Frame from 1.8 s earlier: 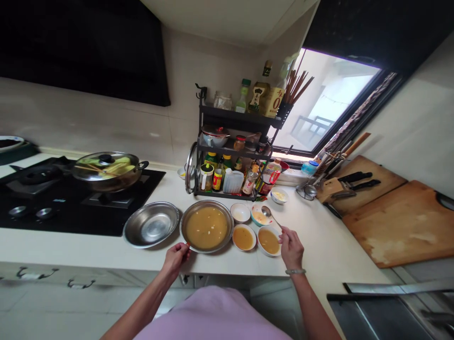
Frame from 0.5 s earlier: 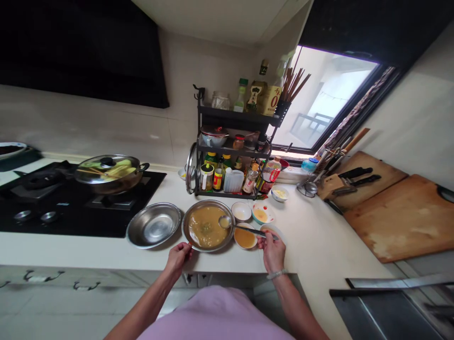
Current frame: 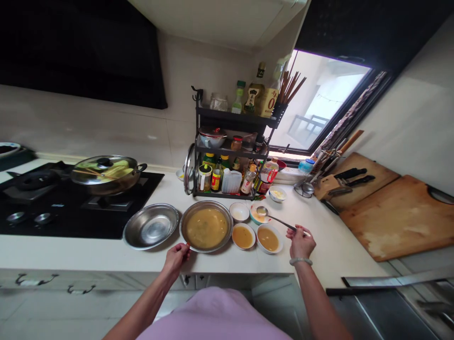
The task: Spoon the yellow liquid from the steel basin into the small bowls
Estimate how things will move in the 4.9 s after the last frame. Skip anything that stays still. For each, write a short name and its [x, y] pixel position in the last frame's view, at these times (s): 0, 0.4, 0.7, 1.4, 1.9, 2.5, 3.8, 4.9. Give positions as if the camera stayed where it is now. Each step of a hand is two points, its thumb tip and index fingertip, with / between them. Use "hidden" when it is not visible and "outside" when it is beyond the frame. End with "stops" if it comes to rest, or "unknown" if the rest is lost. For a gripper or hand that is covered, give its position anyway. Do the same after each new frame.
small steel ladle: [279, 221] [271, 219] [231, 222] [228, 230] [256, 225] [276, 220] [232, 225] [238, 228]
right hand: [297, 224]/[297, 226] [279, 230]/[276, 225] [247, 231]/[243, 227] [247, 229]/[245, 230] [277, 229]/[276, 230] [290, 225]/[289, 224] [248, 234]/[242, 232] [257, 230]/[256, 230]

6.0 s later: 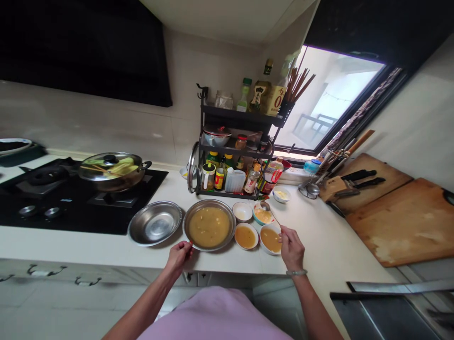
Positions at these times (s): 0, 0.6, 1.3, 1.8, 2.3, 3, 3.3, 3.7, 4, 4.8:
small steel ladle: [274, 217] [223, 224] [234, 228] [269, 221] [278, 218] [223, 216] [223, 224] [232, 232] [235, 222] [236, 232]
right hand: [284, 233]/[279, 227] [235, 231]/[229, 228] [255, 230]/[254, 230] [290, 226]/[291, 227] [288, 230]/[284, 225] [229, 227]/[221, 224] [234, 234]/[226, 232] [249, 234]/[246, 232] [250, 230]/[247, 227] [257, 231]/[255, 232]

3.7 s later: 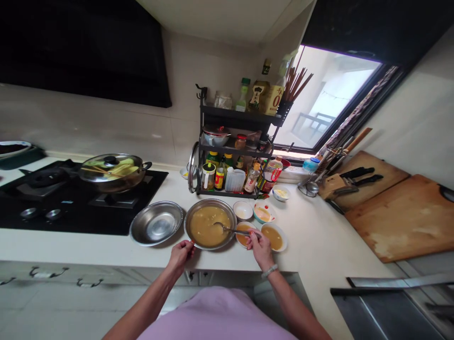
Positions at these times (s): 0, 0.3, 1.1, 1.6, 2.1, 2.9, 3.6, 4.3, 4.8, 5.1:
small steel ladle: [233, 230] [236, 221] [238, 230] [268, 220] [279, 216] [222, 228] [240, 230] [280, 220] [238, 218] [223, 225]
right hand: [250, 232]/[247, 231] [251, 228]/[248, 225] [258, 230]/[256, 230] [289, 223]/[288, 224] [289, 229]/[285, 223] [236, 232]/[232, 230] [263, 230]/[261, 230] [291, 226]/[289, 223] [252, 228]/[246, 224] [237, 228]/[232, 226]

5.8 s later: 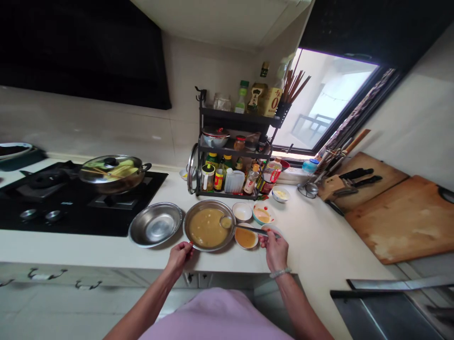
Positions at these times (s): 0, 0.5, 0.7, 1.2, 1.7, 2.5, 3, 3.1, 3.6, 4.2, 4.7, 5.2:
small steel ladle: [245, 228] [281, 219] [280, 217] [253, 214] [225, 231] [240, 231] [239, 230] [239, 230] [275, 216] [275, 212] [227, 225] [237, 227]
right hand: [267, 229]/[265, 228] [299, 221]/[297, 223] [293, 224]/[291, 221] [271, 227]/[266, 222] [240, 232]/[237, 231] [259, 230]/[258, 231] [258, 231]/[257, 231] [259, 231]/[258, 231] [295, 220]/[294, 222] [284, 230]/[279, 223] [240, 232]/[236, 229] [257, 227]/[255, 228]

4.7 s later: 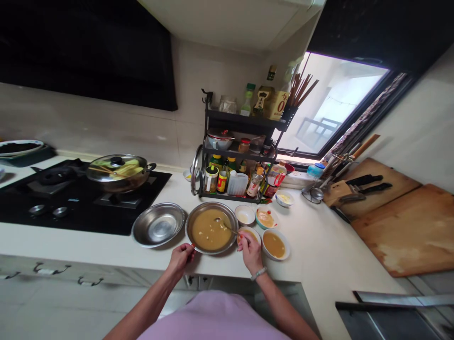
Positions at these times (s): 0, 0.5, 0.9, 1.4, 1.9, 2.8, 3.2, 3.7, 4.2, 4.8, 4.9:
small steel ladle: [229, 229] [240, 231] [243, 232] [269, 225] [283, 223] [254, 230] [241, 234] [241, 235] [240, 234] [288, 222] [286, 221]
right hand: [242, 237]/[239, 233] [260, 232]/[258, 232] [263, 233]/[262, 234] [290, 228]/[289, 230] [293, 234]/[290, 229] unknown

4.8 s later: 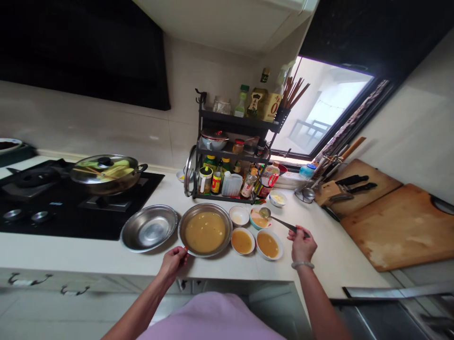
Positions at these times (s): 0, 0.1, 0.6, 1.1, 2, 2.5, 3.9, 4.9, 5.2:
small steel ladle: [281, 222] [279, 221] [245, 219] [243, 223] [238, 230] [239, 230] [225, 230] [237, 235] [239, 233]
right hand: [297, 226]/[296, 226] [292, 228]/[291, 226] [262, 233]/[257, 227] unknown

